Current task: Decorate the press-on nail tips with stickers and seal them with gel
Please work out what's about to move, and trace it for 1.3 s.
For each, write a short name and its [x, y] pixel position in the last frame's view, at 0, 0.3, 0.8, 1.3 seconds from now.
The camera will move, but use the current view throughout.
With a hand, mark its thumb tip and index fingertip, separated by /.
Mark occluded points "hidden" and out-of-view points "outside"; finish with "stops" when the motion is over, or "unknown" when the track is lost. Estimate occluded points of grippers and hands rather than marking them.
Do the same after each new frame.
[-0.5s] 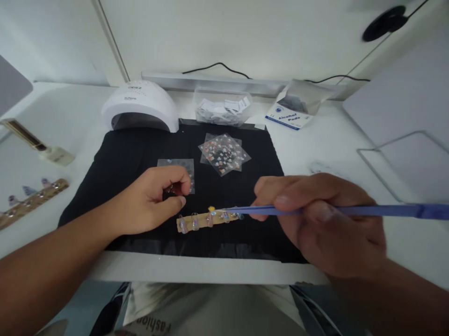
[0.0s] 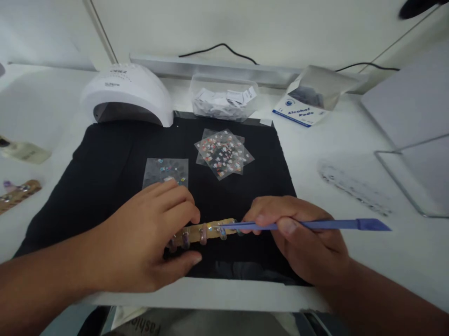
purple tweezers: [303, 225] [296, 229] [293, 232] [290, 232]
small yellow sticker: [210, 228] [204, 233] stops
left hand: [192, 243]/[197, 228] [199, 243]/[206, 224] [204, 239]/[202, 232] [204, 239]/[200, 231]
right hand: [275, 220]/[252, 224] [271, 228]/[248, 230] [270, 231]/[247, 230] [270, 233]/[246, 231]

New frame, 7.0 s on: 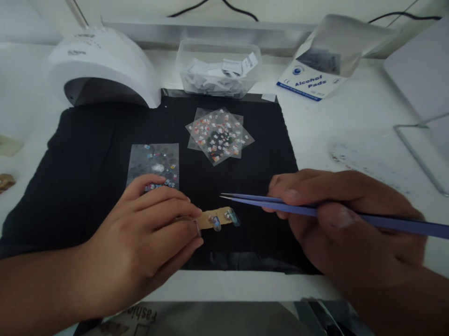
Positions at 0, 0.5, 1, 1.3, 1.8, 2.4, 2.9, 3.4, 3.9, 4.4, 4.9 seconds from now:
purple tweezers: [344, 217] [346, 217] [344, 216] [349, 218] [340, 205] [358, 201] hidden hidden hidden [397, 192] [394, 183]
clear sheet of colorful stickers: [153, 166] [153, 166] [153, 166] [153, 166] [153, 166] [153, 166] [153, 166] [153, 166] [153, 166] [162, 164] [164, 161]
left hand: [197, 230]/[201, 233] [197, 228]/[201, 235] [199, 229]/[202, 234] [196, 233]/[193, 233] [131, 142]/[122, 133] [179, 213]/[203, 220] [186, 220]/[203, 235] [186, 220]/[203, 236] [136, 151]/[135, 134] [156, 176]/[152, 142] [155, 168]/[153, 151]
right hand: [316, 206]/[287, 198] [321, 208]/[289, 200] [317, 202]/[290, 193] [321, 204]/[291, 192] [324, 197]/[290, 184] [339, 188]/[292, 180] [344, 187]/[303, 181] [347, 189]/[303, 183] [372, 181]/[329, 172] [359, 171]/[309, 166] [356, 162]/[312, 162]

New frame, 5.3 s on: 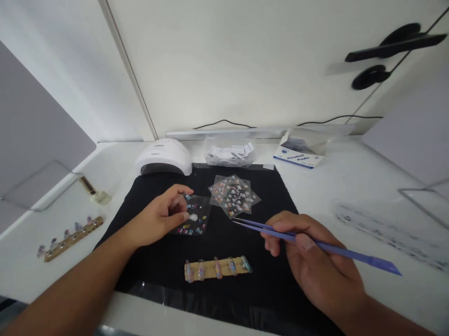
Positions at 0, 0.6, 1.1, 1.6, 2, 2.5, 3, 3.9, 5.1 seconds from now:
purple tweezers: [316, 245] [317, 290] [280, 307] [288, 297] [289, 297] [304, 303] [304, 309] [301, 290] [293, 292]
clear sheet of colorful stickers: [192, 215] [204, 240] [207, 261] [211, 253] [217, 282] [215, 269] [218, 274] [215, 269] [215, 275]
left hand: [189, 213]/[192, 195] [196, 239]/[196, 207] [200, 258]/[203, 233] [203, 263]/[208, 236] [208, 278]/[223, 259] [211, 270]/[223, 250] [214, 276]/[226, 259] [209, 275]/[220, 274] [209, 276]/[224, 264]
right hand: [298, 233]/[277, 230] [318, 292]/[276, 276] [285, 327]/[246, 307] [298, 312]/[256, 293] [305, 316]/[260, 297] [308, 318]/[263, 294] [306, 325]/[261, 295] [298, 287]/[262, 279] [289, 292]/[261, 287]

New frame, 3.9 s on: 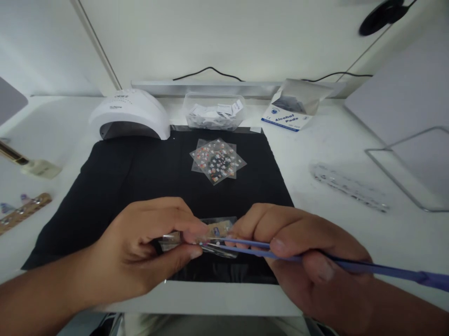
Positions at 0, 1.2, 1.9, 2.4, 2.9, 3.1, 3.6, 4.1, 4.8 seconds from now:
purple tweezers: [326, 261] [318, 267] [319, 247] [302, 225] [285, 222] [279, 223] [284, 225] [291, 223] [290, 220]
clear sheet of colorful stickers: [202, 239] [202, 245] [200, 237] [163, 183] stops
small pink sticker: hidden hidden [206, 244] [210, 248] [201, 247] [197, 246] [199, 244] [202, 242] [206, 237]
left hand: [194, 244]/[208, 244] [195, 245]/[214, 232] [193, 235]/[208, 218] [161, 169]/[159, 150] [191, 243]/[204, 245] [193, 240]/[195, 248] [194, 236]/[194, 254] [193, 232]/[199, 245] [185, 236]/[194, 235]
right hand: [313, 254]/[270, 251] [304, 262]/[272, 265] [308, 242]/[279, 251] [297, 208]/[275, 226] [276, 211]/[257, 223] [273, 215]/[253, 226] [275, 217]/[255, 230] [284, 210]/[264, 225] [280, 206]/[263, 219]

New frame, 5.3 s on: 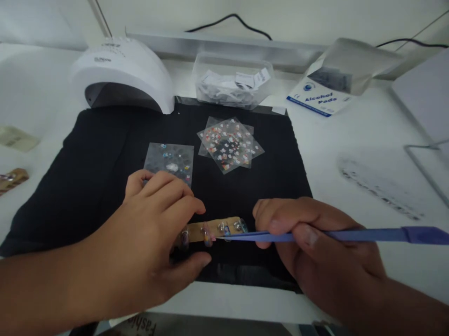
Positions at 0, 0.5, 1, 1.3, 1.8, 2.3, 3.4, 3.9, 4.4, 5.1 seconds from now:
purple tweezers: [333, 236] [322, 226] [321, 226] [319, 225] [319, 224] [316, 222] [318, 223] [318, 223] stops
left hand: [199, 241]/[203, 218] [202, 235]/[206, 228] [200, 236]/[203, 232] [202, 234]/[204, 231] [202, 235]/[203, 234] [203, 235]/[203, 233] [205, 234]/[204, 232] [203, 237]/[208, 233] [209, 246]/[213, 243] [195, 229]/[204, 249]
right hand: [291, 215]/[270, 234] [280, 209]/[264, 228] [276, 213]/[262, 235] [274, 212]/[262, 234] [272, 212]/[259, 233] [274, 210]/[265, 230] [266, 214]/[262, 233] [265, 212]/[260, 233] stops

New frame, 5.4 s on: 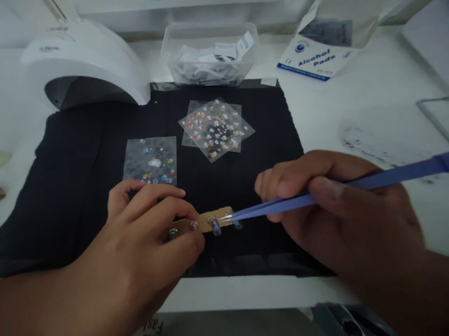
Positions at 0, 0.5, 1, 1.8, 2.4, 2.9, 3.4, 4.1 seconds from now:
purple tweezers: [340, 189] [368, 177] [367, 175] [372, 176] hidden [333, 167] [328, 164] hidden
clear sheet of colorful stickers: [151, 162] [151, 162] [151, 162] [151, 162] [151, 162] [153, 161] [161, 162] [154, 146]
left hand: [185, 229]/[204, 242] [181, 227]/[202, 241] [183, 229]/[202, 239] [182, 227]/[201, 241] [188, 241]/[190, 218] [154, 170]/[137, 131] [158, 170]/[155, 148] [156, 167]/[149, 109]
right hand: [282, 167]/[286, 198] [296, 152]/[295, 184] [292, 159]/[292, 183] [296, 155]/[294, 183] [311, 144]/[294, 179] [291, 144]/[271, 168] [292, 141]/[271, 162] unknown

